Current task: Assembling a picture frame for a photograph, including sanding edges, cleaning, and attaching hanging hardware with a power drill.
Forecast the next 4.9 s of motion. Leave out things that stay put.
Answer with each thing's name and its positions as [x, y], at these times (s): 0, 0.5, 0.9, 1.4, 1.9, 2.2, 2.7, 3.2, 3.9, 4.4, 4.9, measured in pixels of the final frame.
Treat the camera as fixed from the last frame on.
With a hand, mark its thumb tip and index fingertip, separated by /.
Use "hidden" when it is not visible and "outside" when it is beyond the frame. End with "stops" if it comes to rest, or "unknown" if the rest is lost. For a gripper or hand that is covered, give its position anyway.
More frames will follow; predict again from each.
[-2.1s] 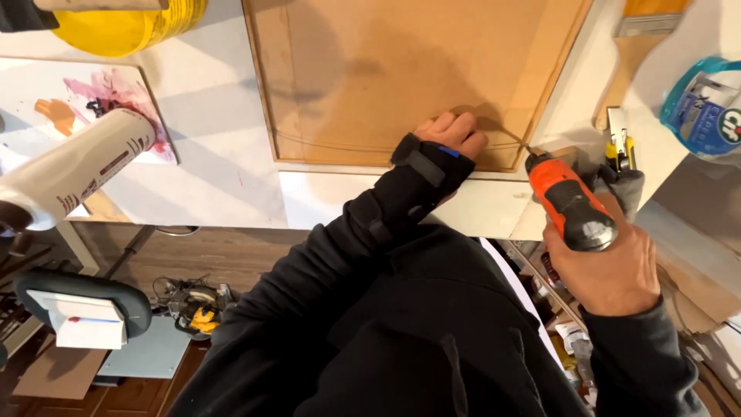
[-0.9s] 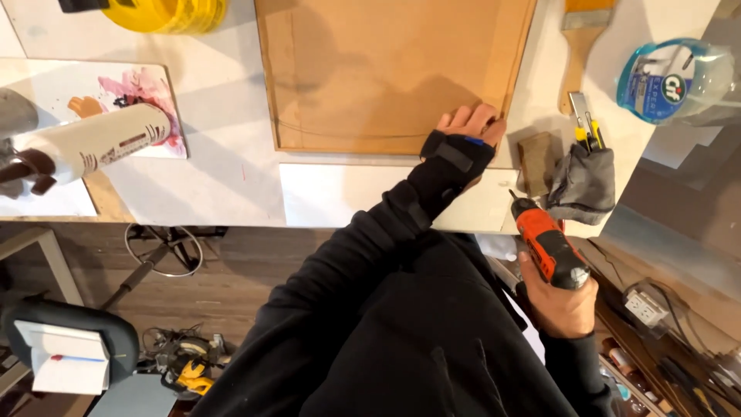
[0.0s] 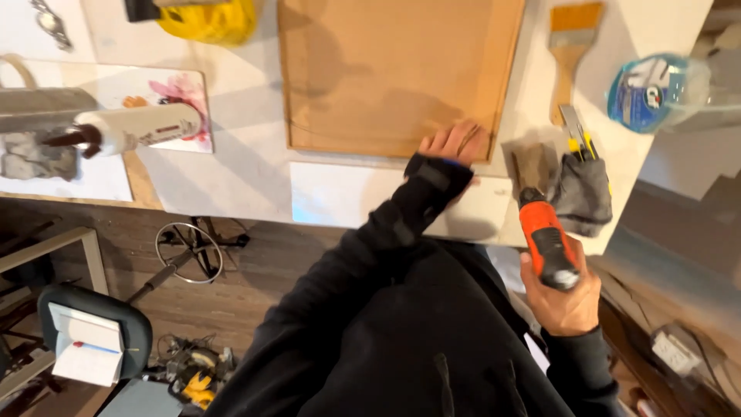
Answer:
orange and black cordless drill: [546, 241] outside hidden hidden hidden hidden hidden hidden outside stops
black picture frame with brown backing: [396, 67] [385, 70] [385, 70] [396, 64] [408, 62] [402, 58] [409, 54] [366, 70] [344, 54] [404, 67] [404, 75]
left hand: [474, 180]/[478, 126] [338, 195]/[300, 155] [306, 176]/[271, 144] [293, 160]/[286, 138] [278, 149]/[289, 132] [242, 136]/[266, 122] [274, 134]/[281, 125] [287, 138]/[295, 136] [292, 138]/[301, 137] [293, 141]/[299, 135] [285, 153]/[290, 145]
right hand: [523, 255]/[550, 228] outside unknown

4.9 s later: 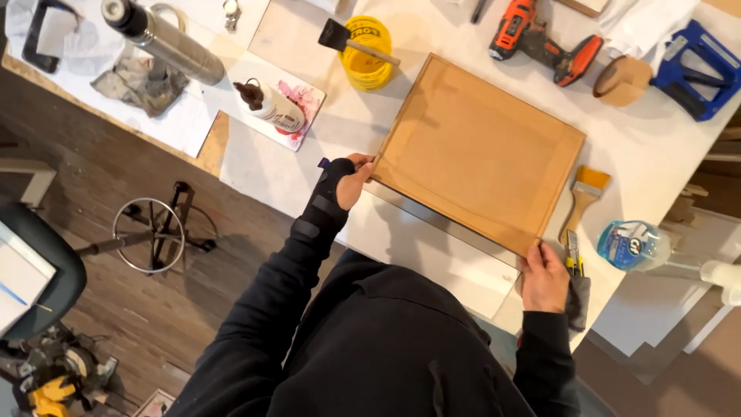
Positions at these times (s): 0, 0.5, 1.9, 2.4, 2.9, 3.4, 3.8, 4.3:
black picture frame with brown backing: [478, 153] [524, 144] [481, 151] [475, 159] [486, 150] stops
left hand: [369, 164]/[372, 162] [423, 200]/[441, 174] [365, 185]/[390, 167] [370, 185]/[379, 162] [380, 147]/[388, 127] [418, 101]/[425, 77] [432, 100]/[435, 80] [437, 94]/[440, 79]
right hand: [535, 249]/[534, 238] [531, 258]/[532, 244] [523, 254]/[534, 240] [518, 255]/[532, 238] [523, 195]/[547, 168] [516, 177]/[538, 150] [548, 150]/[573, 118] [568, 143]/[584, 125]

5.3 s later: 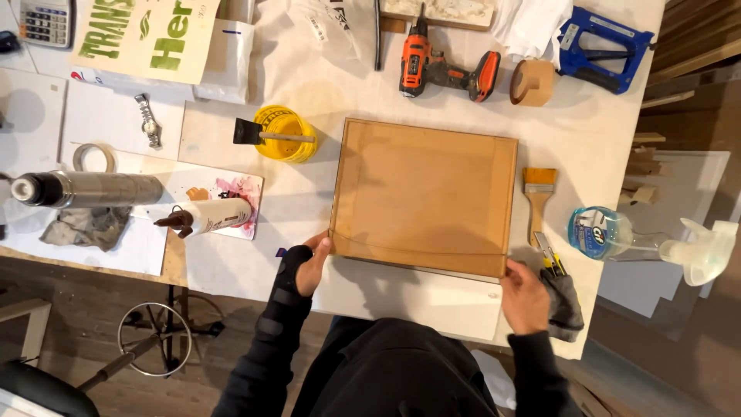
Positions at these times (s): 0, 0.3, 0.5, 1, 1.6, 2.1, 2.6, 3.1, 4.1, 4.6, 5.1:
black picture frame with brown backing: [423, 197] [431, 184] [437, 172] [449, 140] [466, 173] [441, 204] [432, 213] [434, 226] [511, 117] outside outside
left hand: [328, 241]/[332, 230] [326, 229]/[320, 201] [328, 202]/[322, 162] [319, 150]/[329, 119] [320, 162]/[318, 137] [319, 201]/[317, 180] [318, 208]/[318, 185] [318, 239]/[303, 204] [341, 257]/[335, 225] [349, 261]/[342, 225] [336, 277]/[326, 239]
right hand: [507, 276]/[510, 264] [541, 267]/[548, 232] [554, 235]/[566, 195] [571, 189]/[570, 153] [578, 204]/[581, 182] [549, 230]/[556, 214] [525, 251]/[551, 205] [425, 249]/[421, 212] [601, 122]/[587, 84] unknown

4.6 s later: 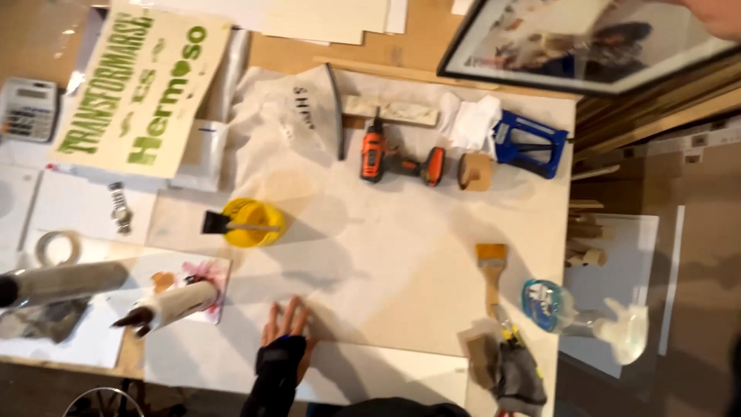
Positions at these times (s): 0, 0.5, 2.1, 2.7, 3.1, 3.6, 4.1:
black picture frame with brown backing: [515, 90] outside outside [528, 39] [528, 39] hidden hidden
left hand: [316, 344]/[307, 307] [305, 357]/[294, 317] [276, 358]/[287, 348] [310, 361]/[297, 324] [299, 353]/[289, 320] [281, 396]/[286, 340] outside

